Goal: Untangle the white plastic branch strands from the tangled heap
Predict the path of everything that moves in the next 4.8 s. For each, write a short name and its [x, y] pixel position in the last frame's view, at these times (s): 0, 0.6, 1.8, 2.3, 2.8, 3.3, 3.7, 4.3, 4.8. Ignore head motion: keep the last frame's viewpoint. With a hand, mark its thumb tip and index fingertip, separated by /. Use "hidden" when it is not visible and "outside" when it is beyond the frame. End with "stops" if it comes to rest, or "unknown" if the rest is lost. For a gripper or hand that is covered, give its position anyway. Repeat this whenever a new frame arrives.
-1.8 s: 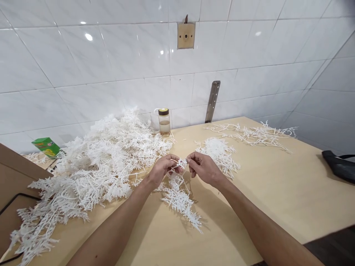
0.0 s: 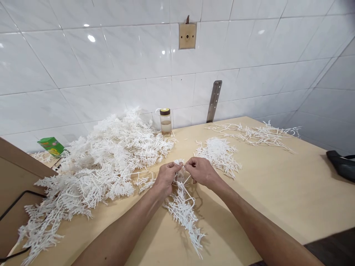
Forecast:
white plastic branch: [182, 207] [181, 207] [181, 207] [181, 206] [170, 208] stops
left hand: [186, 163]/[180, 169] [184, 160]/[180, 167] [182, 160]/[178, 167] [183, 162]/[179, 168] [178, 163]/[177, 165] [178, 165]/[180, 170] [182, 165]/[182, 158] [185, 162]/[180, 161] [183, 162]/[179, 169]
right hand: [187, 168]/[187, 171] [191, 159]/[190, 161] [203, 157]/[204, 159] [183, 165]/[182, 165] [188, 163]/[188, 165] [184, 168]/[182, 162] [186, 163]/[183, 164] [185, 159]/[187, 163] [185, 162]/[185, 163]

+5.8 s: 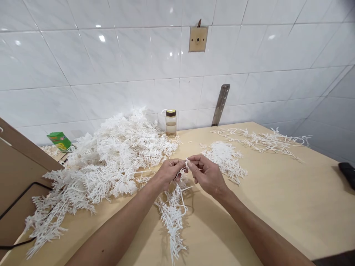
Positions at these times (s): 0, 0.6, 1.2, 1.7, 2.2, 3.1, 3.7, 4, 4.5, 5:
white plastic branch: [172, 211] [173, 208] [164, 206] stops
left hand: [189, 161]/[187, 171] [191, 161]/[189, 173] [186, 165]/[188, 170] [184, 168]/[188, 171] [188, 170]/[189, 173] [190, 170]/[188, 176] [187, 171]/[185, 177] [186, 171]/[185, 175] [186, 172]/[186, 176] [188, 168]/[186, 170]
right hand: [189, 165]/[188, 162] [194, 164]/[193, 167] [192, 164]/[191, 166] [192, 165]/[189, 167] [196, 163]/[194, 166] [189, 166]/[186, 168] [188, 167]/[187, 169] [189, 166]/[187, 168] [190, 166]/[189, 168] [228, 151]/[227, 152]

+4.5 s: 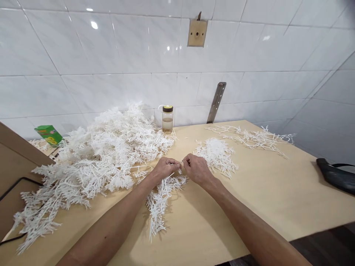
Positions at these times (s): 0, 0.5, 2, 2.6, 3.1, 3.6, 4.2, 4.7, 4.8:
left hand: [181, 167]/[181, 170] [183, 163]/[181, 165] [182, 159]/[177, 165] [184, 161]/[179, 165] [181, 163]/[180, 167] [182, 162]/[180, 167] [180, 164]/[179, 168] [183, 158]/[178, 163] [184, 158]/[178, 164]
right hand: [185, 161]/[184, 163] [221, 147]/[220, 148] [185, 163]/[184, 160] [183, 160]/[185, 163] [182, 165]/[184, 167] [184, 166]/[185, 169] [185, 166]/[184, 170] [199, 156]/[199, 157] [193, 157]/[192, 158]

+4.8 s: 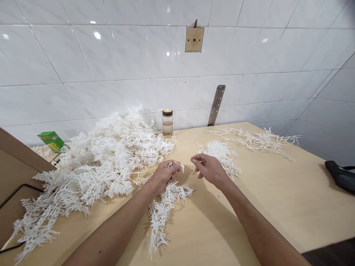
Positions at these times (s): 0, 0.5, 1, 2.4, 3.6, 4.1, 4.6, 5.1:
white plastic branch: [163, 206] [163, 205] [163, 206] [167, 204] [176, 190] [172, 196] [161, 195] [162, 199]
left hand: [184, 162]/[178, 169] [181, 163]/[180, 166] [181, 164]/[177, 171] [177, 161]/[174, 167] [186, 163]/[177, 161] [182, 174]/[177, 176] [169, 180]/[170, 172] [176, 166]/[173, 175]
right hand: [194, 161]/[193, 163] [181, 167]/[183, 174] [185, 171]/[186, 175] [178, 176]/[179, 182] [188, 168]/[187, 168] [186, 170]/[184, 171] [189, 161]/[190, 166] [182, 173]/[181, 173]

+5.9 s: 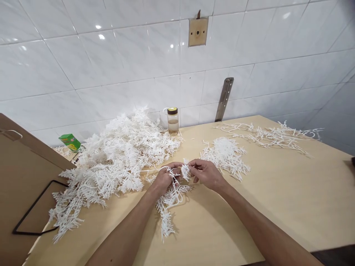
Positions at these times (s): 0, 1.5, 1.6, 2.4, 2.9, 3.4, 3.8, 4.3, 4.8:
left hand: [184, 169]/[184, 167] [189, 176]/[182, 174] [188, 175]/[182, 174] [185, 173]/[183, 175] [185, 171]/[184, 172] [189, 172]/[187, 176] [186, 172]/[185, 176] [186, 171]/[186, 172] [184, 168]/[182, 170]
right hand: [188, 168]/[187, 169] [189, 163]/[189, 164] [189, 163]/[189, 164] [191, 170]/[189, 167] [187, 163]/[188, 168] [189, 164]/[186, 166] [198, 158]/[195, 162] [189, 165]/[184, 164] [188, 166]/[188, 168]

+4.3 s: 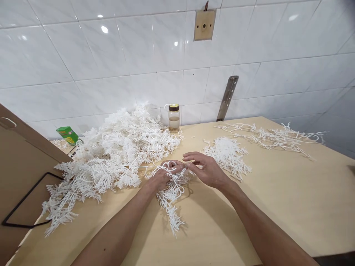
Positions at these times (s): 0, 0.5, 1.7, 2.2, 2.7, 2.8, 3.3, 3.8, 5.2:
white plastic branch: [171, 194] [173, 192] [173, 194] [175, 192] [175, 196] [175, 196] [175, 195] [176, 193] [173, 200]
left hand: [186, 169]/[185, 170] [183, 165]/[182, 167] [184, 167]/[180, 169] [185, 166]/[182, 168] [190, 170]/[184, 173] [188, 167]/[183, 172] [182, 161]/[179, 165] [183, 162]/[182, 166] [187, 172]/[180, 174]
right hand: [189, 163]/[184, 161] [188, 164]/[188, 166] [192, 161]/[188, 158] [188, 163]/[187, 165] [200, 158]/[198, 160] [207, 155]/[205, 155] [185, 164]/[186, 165] [185, 165]/[186, 167] [188, 169]/[186, 171]

